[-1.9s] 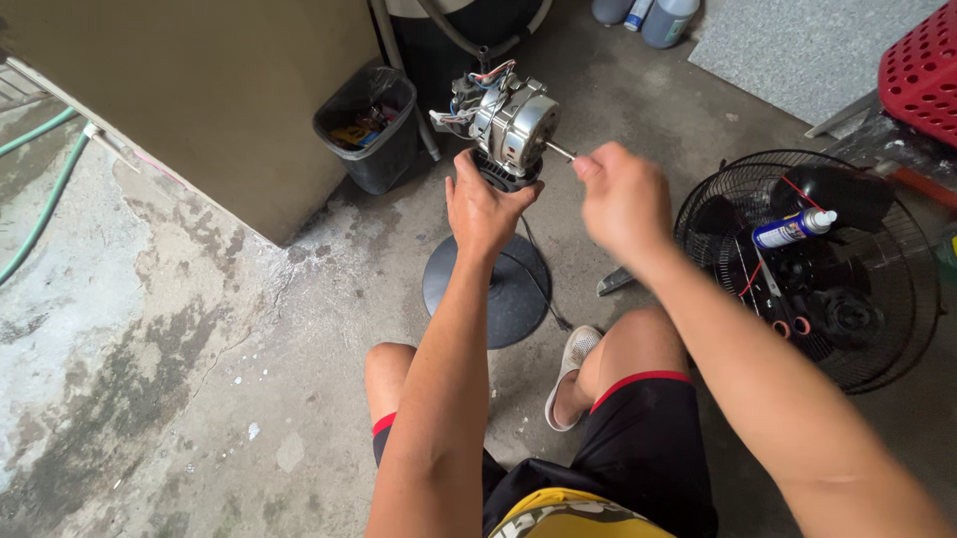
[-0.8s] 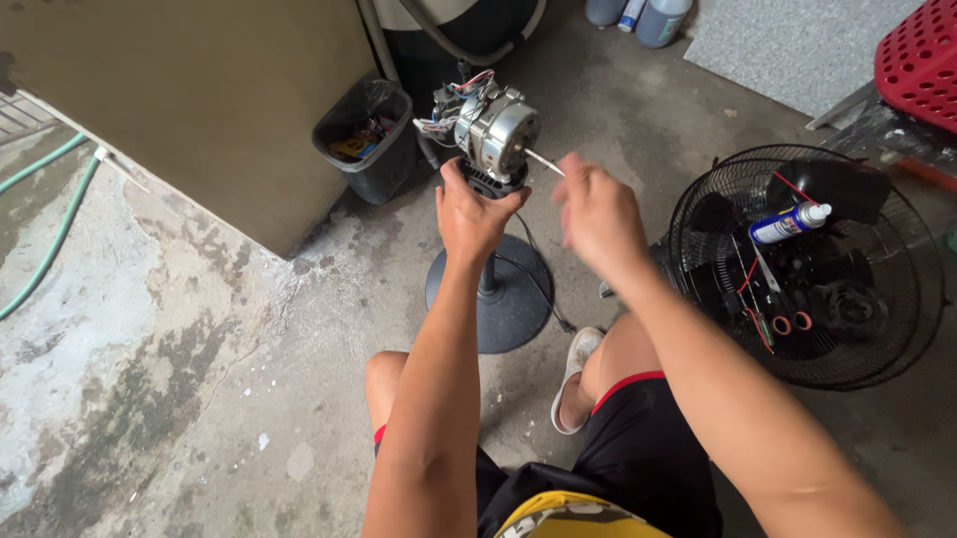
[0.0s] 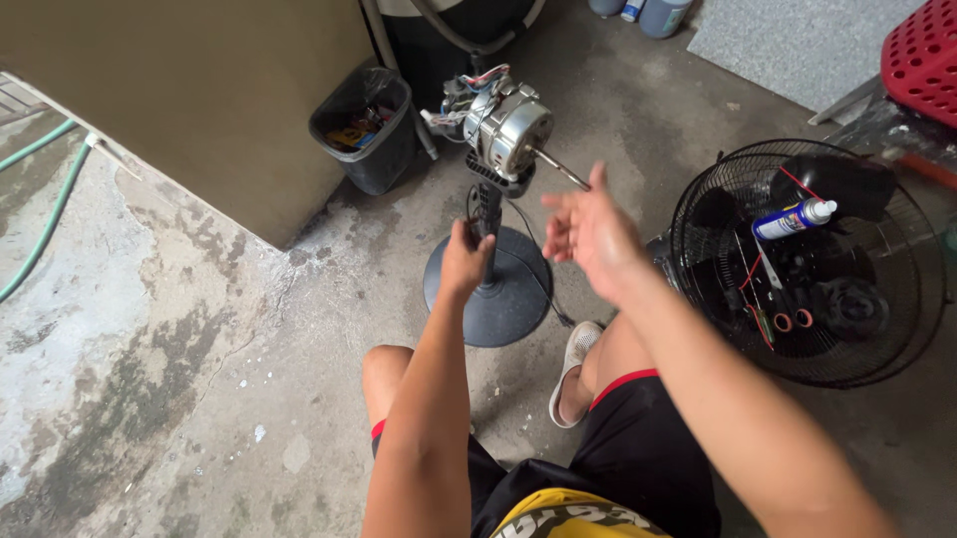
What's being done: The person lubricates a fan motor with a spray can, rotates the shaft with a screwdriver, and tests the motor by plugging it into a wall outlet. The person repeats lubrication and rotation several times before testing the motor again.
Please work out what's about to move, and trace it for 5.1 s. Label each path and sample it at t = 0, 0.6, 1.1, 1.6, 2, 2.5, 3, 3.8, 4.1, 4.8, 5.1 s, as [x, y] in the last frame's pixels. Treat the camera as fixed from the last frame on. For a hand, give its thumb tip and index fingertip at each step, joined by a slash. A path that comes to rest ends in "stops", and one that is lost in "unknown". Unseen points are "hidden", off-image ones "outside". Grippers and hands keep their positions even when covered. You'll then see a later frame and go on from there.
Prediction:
pedestal fan with exposed motor: [493, 176] [493, 176] [493, 176] [493, 176] [493, 176] [516, 99] [494, 101] [345, 194] stops
black power cord with plug: [520, 266] [468, 285] [643, 137] [599, 231] [642, 159] [743, 98] outside outside outside outside outside
left hand: [491, 241]/[473, 225] [380, 207]/[384, 195] [371, 194]/[361, 184] [402, 355]/[413, 348] [471, 232]/[414, 184] [541, 113]/[491, 68] [513, 96]/[504, 77] outside outside outside outside
right hand: [605, 173]/[547, 210] [562, 283]/[572, 281] [706, 18]/[650, 30] [746, 47]/[704, 75] [703, 69]/[685, 62] [767, 29]/[748, 23] outside outside outside outside outside

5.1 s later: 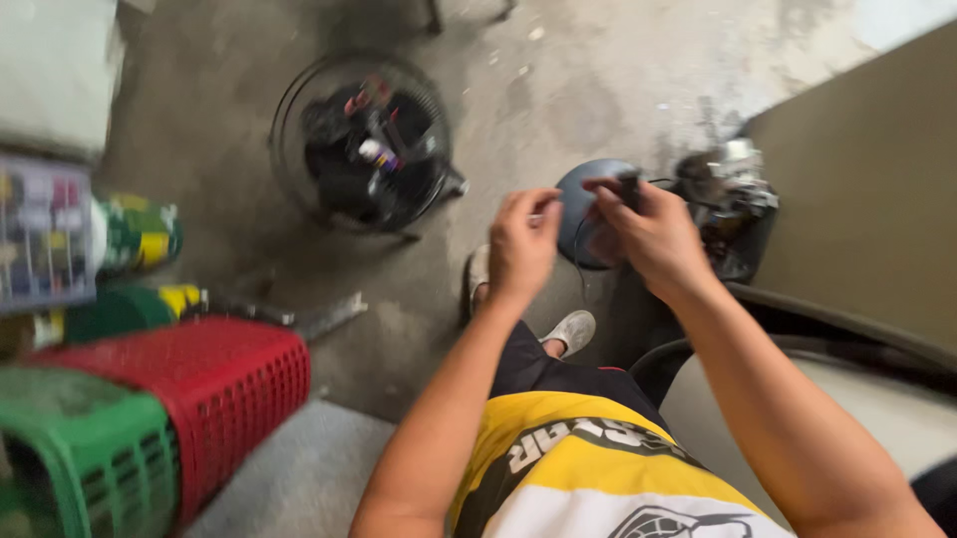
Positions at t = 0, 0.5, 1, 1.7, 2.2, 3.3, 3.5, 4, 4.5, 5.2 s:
black power cord with plug: [625, 202] [459, 165] [454, 165] [466, 162] [643, 286] outside outside outside outside outside
left hand: [555, 205]/[554, 193] [291, 150]/[285, 143] [284, 120]/[281, 112] [303, 89]/[309, 82] [295, 71]/[290, 69] outside outside outside outside outside
right hand: [605, 192]/[587, 190] [423, 144]/[432, 156] [430, 138]/[434, 146] [461, 126]/[460, 132] [637, 254]/[636, 267] outside outside outside outside outside

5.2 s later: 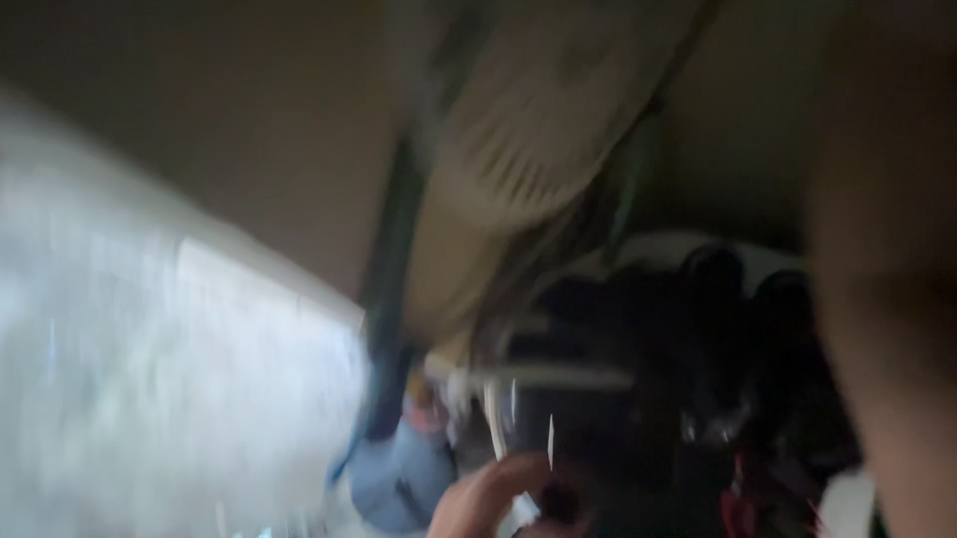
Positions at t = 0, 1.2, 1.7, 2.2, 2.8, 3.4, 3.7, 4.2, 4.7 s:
pedestal fan with exposed motor: [401, 478] [401, 478] [401, 478] [401, 478] [401, 478] [302, 419] [314, 414] [299, 427] [288, 431]
black power cord with plug: [658, 97] [277, 415] stops
small black knob: [556, 502] outside [233, 501] [250, 465] [240, 469] [253, 453] [255, 450] [228, 469] [241, 466]
left hand: [550, 515]/[550, 478] outside outside [280, 530]/[285, 527] outside/[295, 537] [315, 449]/[269, 442] [313, 434]/[285, 425] [311, 440]/[278, 431] [303, 439]/[291, 430]
right hand: [785, 192]/[792, 174] outside [235, 509]/[232, 492] [256, 471]/[246, 459] [250, 471]/[229, 468] [257, 459]/[247, 447] [259, 456]/[253, 445] [223, 476]/[232, 461] [237, 472]/[247, 459]

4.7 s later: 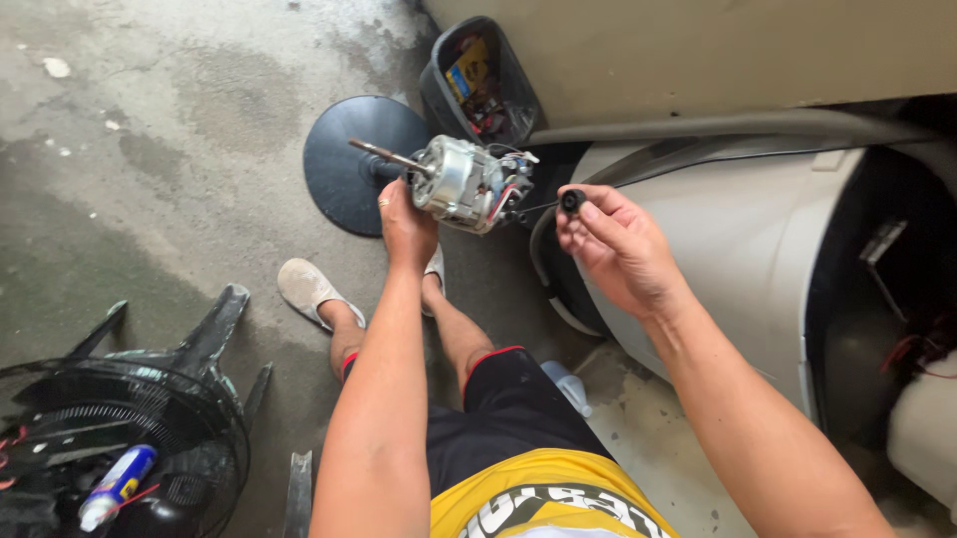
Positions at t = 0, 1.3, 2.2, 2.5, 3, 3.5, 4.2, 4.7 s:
pedestal fan with exposed motor: [422, 178] [425, 177] [432, 173] [428, 169] [429, 165] [430, 164] [435, 160] [438, 162]
small black knob: [571, 200] [570, 192] [555, 191] [550, 189] [546, 186] [558, 188] [538, 187] [563, 185]
left hand: [424, 200]/[419, 178] [429, 199]/[420, 162] [438, 200]/[419, 158] [439, 196]/[418, 154] [437, 195]/[418, 152] [439, 194]/[417, 151] stops
right hand: [588, 207]/[570, 195] [586, 195]/[560, 185] [567, 197]/[552, 181] [560, 197]/[547, 178] [550, 198]/[544, 171] [572, 189]/[550, 177] [547, 198]/[536, 173] [574, 190]/[557, 174]

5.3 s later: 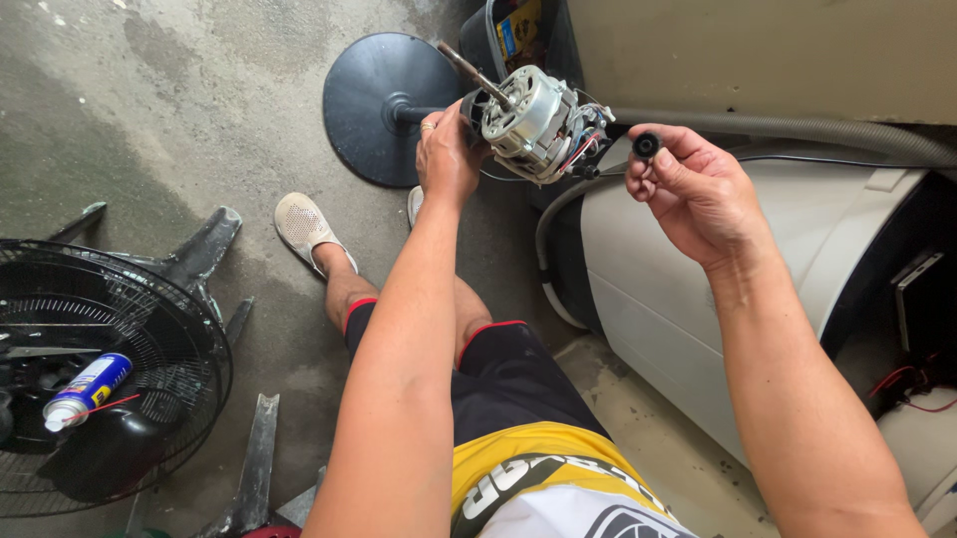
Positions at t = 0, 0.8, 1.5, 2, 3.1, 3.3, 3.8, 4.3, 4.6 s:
pedestal fan with exposed motor: [484, 120] [484, 119] [490, 119] [485, 115] [476, 117] [476, 123] [515, 143] stops
small black knob: [644, 145] [616, 140] [613, 137] [612, 136] [592, 139] [601, 146] [604, 149] [628, 155] [641, 147]
left hand: [490, 149]/[474, 97] [495, 148]/[478, 98] [497, 149]/[482, 98] [499, 149]/[478, 98] [496, 150]/[477, 104] [493, 156]/[476, 108] [449, 201]/[420, 160] [442, 220]/[412, 184] [441, 223]/[413, 188]
right hand: [659, 151]/[639, 133] [613, 130]/[634, 157] [613, 129]/[637, 138] [598, 149]/[620, 130] [595, 154]/[597, 129] [586, 154]/[618, 145] [590, 151]/[618, 152] [623, 154]/[641, 151] [628, 150]/[650, 146]

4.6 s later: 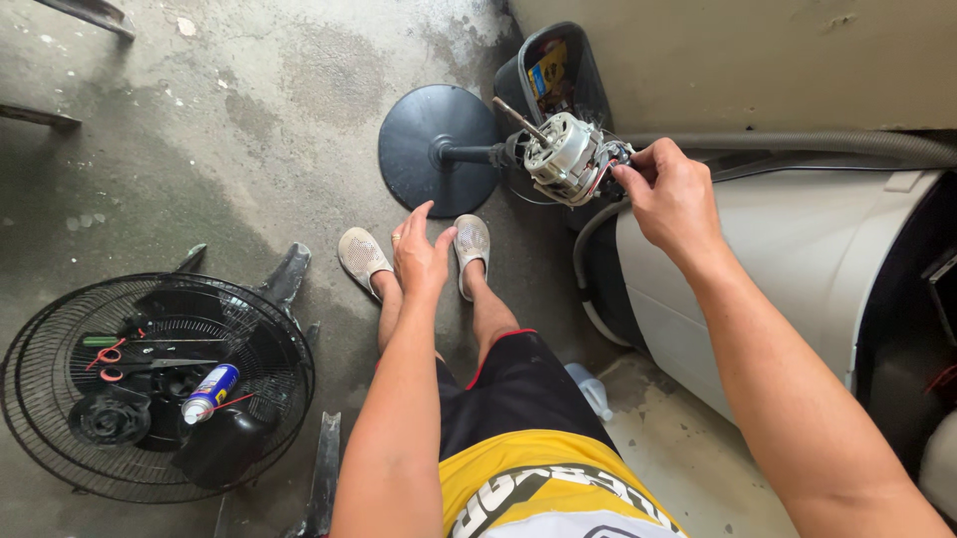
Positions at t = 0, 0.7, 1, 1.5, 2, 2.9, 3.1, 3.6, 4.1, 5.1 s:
small black knob: [630, 164] [623, 177] [616, 179] [622, 178] [625, 184] [626, 185] [625, 184] [620, 189] [616, 175] [621, 148]
left hand: [454, 233]/[429, 202] [452, 237]/[429, 207] [453, 236]/[429, 206] [454, 236]/[431, 207] [453, 238]/[431, 209] [451, 240]/[429, 211] [450, 241]/[428, 212] [449, 242]/[427, 213] [447, 246]/[426, 218] [440, 249]/[418, 222]
right hand: [618, 168]/[638, 164] [619, 185]/[630, 177] [616, 189]/[621, 179] [613, 187]/[633, 177] [624, 193]/[627, 181] [610, 181]/[637, 184] [615, 190]/[637, 184] [618, 198]/[620, 185] [607, 181]/[629, 173] [619, 156]/[627, 138]

